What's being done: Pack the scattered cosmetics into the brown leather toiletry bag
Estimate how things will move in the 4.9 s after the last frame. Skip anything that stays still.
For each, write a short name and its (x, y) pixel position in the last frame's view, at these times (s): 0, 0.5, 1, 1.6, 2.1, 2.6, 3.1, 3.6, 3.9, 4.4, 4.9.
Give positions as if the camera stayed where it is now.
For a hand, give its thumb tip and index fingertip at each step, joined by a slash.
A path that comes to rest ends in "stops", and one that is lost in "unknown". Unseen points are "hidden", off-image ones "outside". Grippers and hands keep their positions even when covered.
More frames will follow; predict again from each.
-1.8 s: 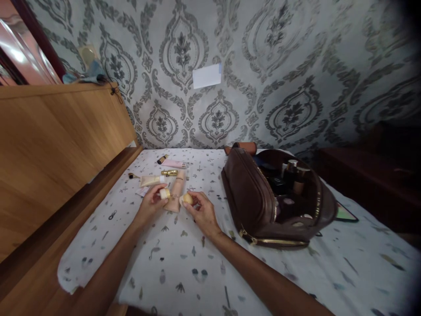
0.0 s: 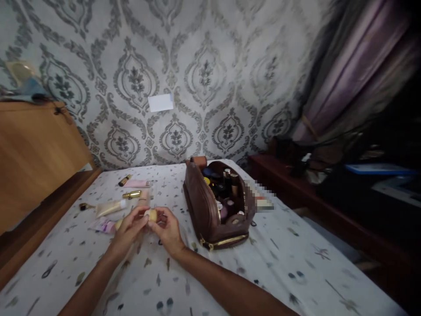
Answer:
small cream jar with yellow lid: (151, 215) (150, 211) (199, 165) (210, 174) (209, 172) (209, 177) hidden hidden hidden hidden (216, 183)
left hand: (150, 215)/(150, 209) (145, 205)/(156, 204) (164, 223)/(169, 225) (167, 227)/(171, 231) (169, 228)/(172, 232) (170, 228)/(173, 232) (169, 228)/(171, 233) (169, 230)/(171, 234) (169, 230)/(172, 235) (170, 230)/(172, 235) (166, 243)/(169, 238)
right hand: (148, 223)/(152, 211) (146, 218)/(153, 208) (196, 170)/(196, 161) (212, 173)/(212, 173) (209, 172)/(208, 172) (208, 179)/(209, 177) (211, 181)/(211, 180) (214, 184)/(208, 180) (215, 185)/(209, 180) (214, 179)/(214, 179) (150, 252)/(156, 254)

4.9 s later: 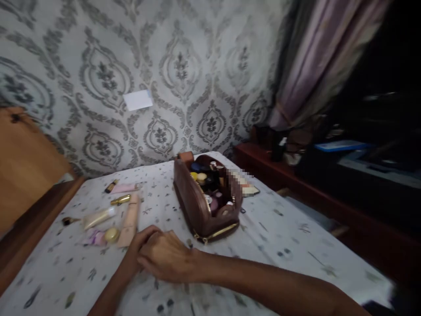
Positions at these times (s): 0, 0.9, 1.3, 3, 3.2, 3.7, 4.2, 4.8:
small cream jar with yellow lid: (112, 235) (112, 235) hidden (124, 222) (143, 217) (146, 222) (144, 221) (145, 225)
left hand: (152, 250)/(155, 244) (142, 231)/(147, 233) (113, 229)/(120, 225) (125, 222)/(119, 216) (146, 214)/(140, 210) (145, 222)/(145, 215) (137, 219)/(140, 212) (139, 222)/(142, 219)
right hand: (135, 266)/(142, 266) (130, 247)/(143, 257) (133, 239)/(142, 254) (136, 239)/(136, 232) (141, 235)/(142, 221) (142, 232)/(142, 218) unknown

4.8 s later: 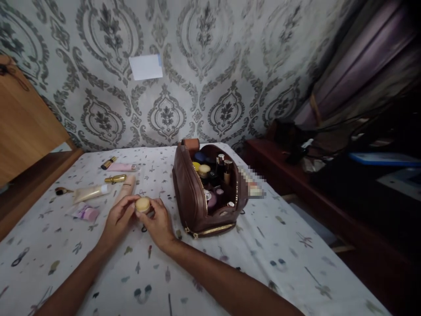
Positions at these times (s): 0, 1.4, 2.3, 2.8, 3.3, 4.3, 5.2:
small cream jar with yellow lid: (143, 205) (138, 203) (136, 205) (139, 214) (135, 219) (134, 221) hidden
shiny gold cosmetic tube: (116, 179) (116, 179) (116, 179) (116, 179) (116, 179) (114, 178) (132, 217)
left hand: (137, 202)/(141, 199) (141, 207)/(142, 196) (137, 204)/(143, 201) (132, 203)/(138, 198) (120, 195)/(126, 191) (110, 177)/(112, 178) (118, 211)/(125, 205)
right hand: (138, 213)/(140, 200) (142, 202)/(142, 199) (131, 213)/(138, 200) (139, 217)/(142, 208) (135, 223)/(133, 216) (144, 208)/(141, 206) (131, 224)/(128, 219)

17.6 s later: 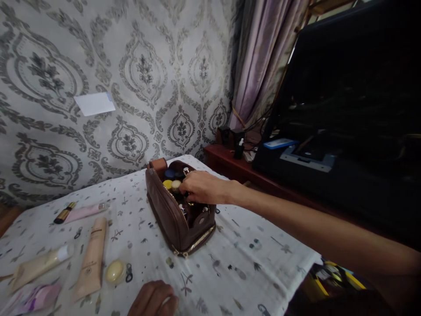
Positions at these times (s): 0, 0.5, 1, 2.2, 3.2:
black and gold lipstick: (64, 213) (64, 213) (64, 213) (49, 213) (73, 238)
right hand: (188, 196)/(186, 197) (188, 195)/(186, 195) (172, 200)/(180, 204) (105, 253)/(124, 264) (110, 245)/(108, 245)

